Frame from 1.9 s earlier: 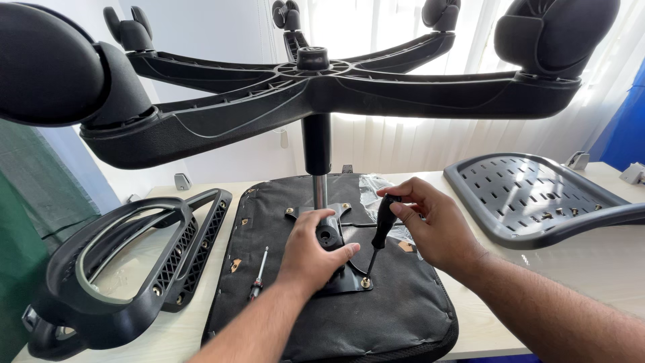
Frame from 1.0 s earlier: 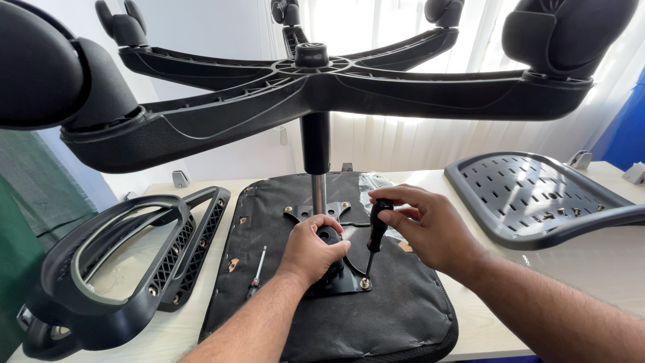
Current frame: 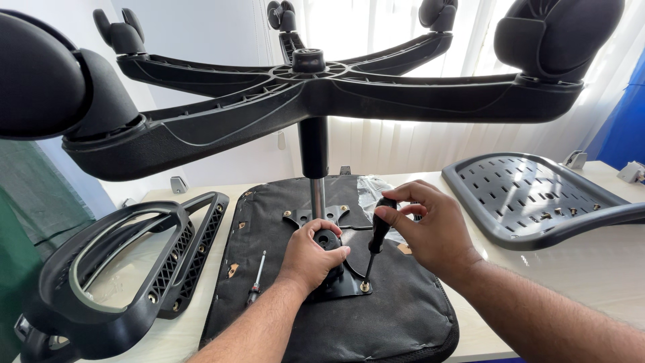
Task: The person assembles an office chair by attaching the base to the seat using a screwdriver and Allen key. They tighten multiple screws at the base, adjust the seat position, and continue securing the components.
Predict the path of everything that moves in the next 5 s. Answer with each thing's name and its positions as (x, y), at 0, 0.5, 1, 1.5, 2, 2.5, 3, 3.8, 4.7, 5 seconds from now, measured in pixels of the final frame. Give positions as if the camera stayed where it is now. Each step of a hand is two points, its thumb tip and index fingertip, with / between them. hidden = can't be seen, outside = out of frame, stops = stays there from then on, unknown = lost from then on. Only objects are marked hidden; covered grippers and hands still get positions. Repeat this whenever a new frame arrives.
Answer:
black-handled screwdriver: (378, 238) (372, 238) (371, 238) (380, 241) (379, 246) (382, 242) (376, 239) (372, 239) (378, 243) (403, 230)
left hand: (348, 253)/(339, 236) (348, 253)/(337, 236) (348, 253)/(337, 235) (351, 254)/(337, 236) (319, 220)/(338, 237) (319, 220)/(337, 237) (311, 216)/(337, 236) stops
right hand: (380, 212)/(384, 202) (372, 218)/(377, 200) (376, 209)/(372, 194) (373, 214)/(383, 204) (374, 210)/(367, 200) (383, 213)/(382, 199) (382, 215)/(376, 196) (379, 205)/(370, 195) (392, 208)/(383, 196) (433, 202)/(434, 190)

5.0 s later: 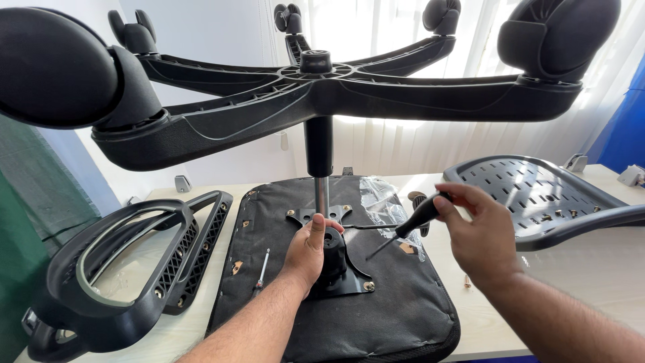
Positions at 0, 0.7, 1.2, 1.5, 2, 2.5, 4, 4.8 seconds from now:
black-handled screwdriver: (408, 227) (389, 273) (381, 270) stops
short brass screw: (369, 286) (369, 286) hidden hidden hidden (367, 287) (368, 275) (373, 273)
left hand: (314, 215)/(340, 233) (317, 215)/(342, 234) (318, 213)/(342, 233) (317, 212)/(342, 233) (318, 213)/(341, 234) (317, 215)/(341, 235) (336, 269)/(331, 275) (359, 285)/(356, 293)
right hand: (436, 202)/(438, 191) (397, 298)/(410, 282) (372, 295)/(367, 287) (369, 294)/(370, 285) (364, 288)/(366, 285) (366, 288)/(370, 285) (369, 279)/(370, 275) (375, 279)/(378, 272)

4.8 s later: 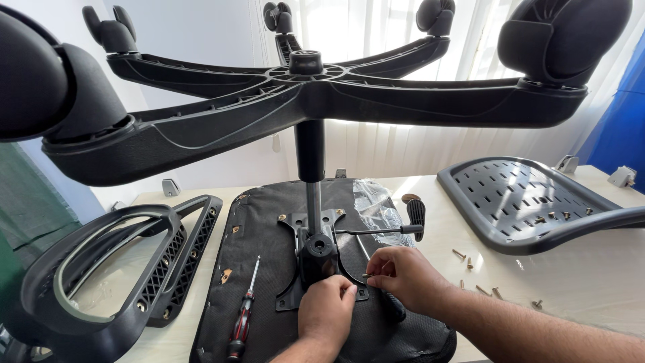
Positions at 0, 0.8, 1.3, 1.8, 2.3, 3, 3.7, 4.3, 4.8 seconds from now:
short brass screw: (368, 276) (364, 289) (375, 293) (407, 296) (509, 307) (594, 297) (598, 290) (572, 295) (586, 305)
left hand: (353, 289)/(351, 297) (359, 282)/(364, 292) (367, 288)/(371, 296) (401, 290)/(399, 299) (495, 304)/(491, 312) (581, 293)/(578, 299) (580, 284)/(572, 290) (537, 312)/(529, 312) (535, 295)/(520, 292)
right hand: (370, 283)/(373, 276) (367, 288)/(363, 286) (382, 291)/(380, 287) (412, 295)/(406, 299) (515, 306)/(498, 306) (588, 299)/(573, 297) (592, 292)/(576, 288) (570, 299)/(561, 292) (572, 266)/(570, 260)

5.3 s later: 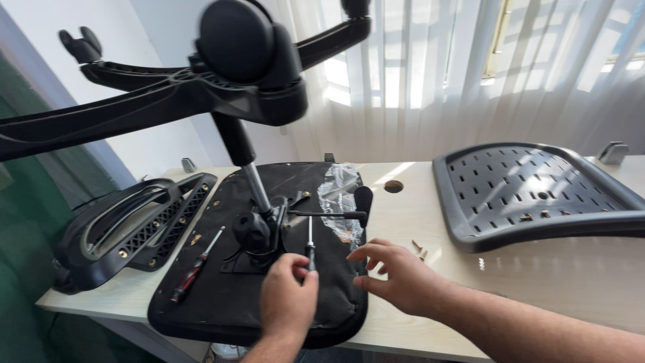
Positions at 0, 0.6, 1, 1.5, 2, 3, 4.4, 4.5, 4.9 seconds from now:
black-handled screwdriver: (311, 256) (319, 264) (320, 267) (358, 272) (453, 288) (497, 292) (292, 355) stops
red and black screwdriver: (199, 265) (210, 263) (230, 285) (299, 276) (405, 294) (471, 295) outside stops
black chair seat with wheeled base: (259, 194) (259, 194) (259, 194) (259, 194) (259, 194) (259, 194) (245, 198) (247, 195) (272, 194)
left hand: (312, 273)/(304, 266) (212, 275)/(198, 272) (241, 301)/(229, 302) (317, 282)/(306, 288) (414, 310)/(398, 312) (453, 313)/(421, 307) (237, 315)/(208, 265) (231, 313)/(208, 260) (221, 312)/(219, 251)
right hand: (354, 283)/(350, 261) (302, 296)/(308, 274) (304, 301)/(313, 280) (353, 307)/(355, 285) (460, 340)/(444, 309) (502, 334)/(483, 299) (282, 335)/(295, 288) (273, 337)/(291, 290) (266, 357)/(286, 308)

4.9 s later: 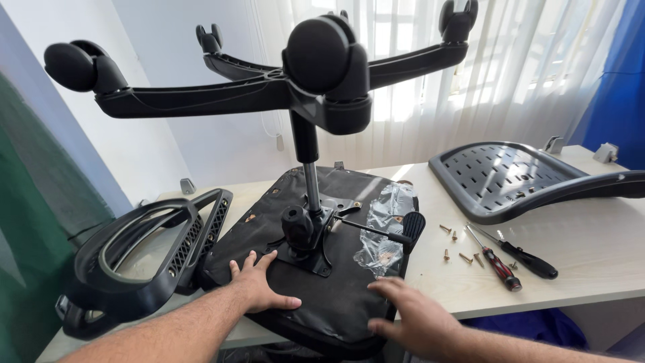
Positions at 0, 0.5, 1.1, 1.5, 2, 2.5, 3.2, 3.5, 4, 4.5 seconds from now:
left hand: (297, 308)/(271, 253) (338, 323)/(281, 274) (301, 327)/(270, 266) (269, 316)/(255, 254) (312, 351)/(304, 275) (293, 351)/(302, 278) (240, 317)/(273, 263) (258, 328)/(266, 273) (302, 316)/(279, 279) (267, 292)/(267, 248)
right hand: (373, 328)/(371, 285) (409, 228)/(412, 214) (404, 252)/(406, 242) (386, 261)/(389, 259) (413, 229)/(417, 224) (391, 230)/(392, 215) (377, 261)/(391, 238) (377, 273)/(393, 256) (396, 253)/(385, 235) (381, 262)/(372, 243)

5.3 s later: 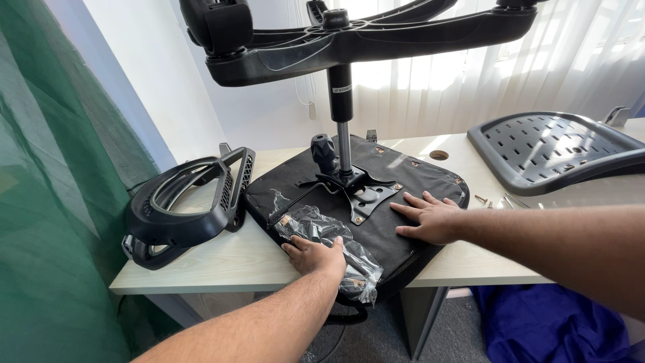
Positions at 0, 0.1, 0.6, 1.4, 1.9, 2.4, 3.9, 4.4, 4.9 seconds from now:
left hand: (338, 240)/(288, 237) (336, 242)/(287, 235) (316, 238)/(275, 217) (348, 243)/(328, 217) (334, 246)/(322, 217) (294, 228)/(299, 196) (341, 218)/(323, 191) stops
right hand: (398, 230)/(394, 205) (395, 230)/(391, 204) (366, 260)/(375, 221) (390, 226)/(391, 194) (381, 234)/(389, 202) (355, 247)/(376, 206) (383, 226)/(386, 201) stops

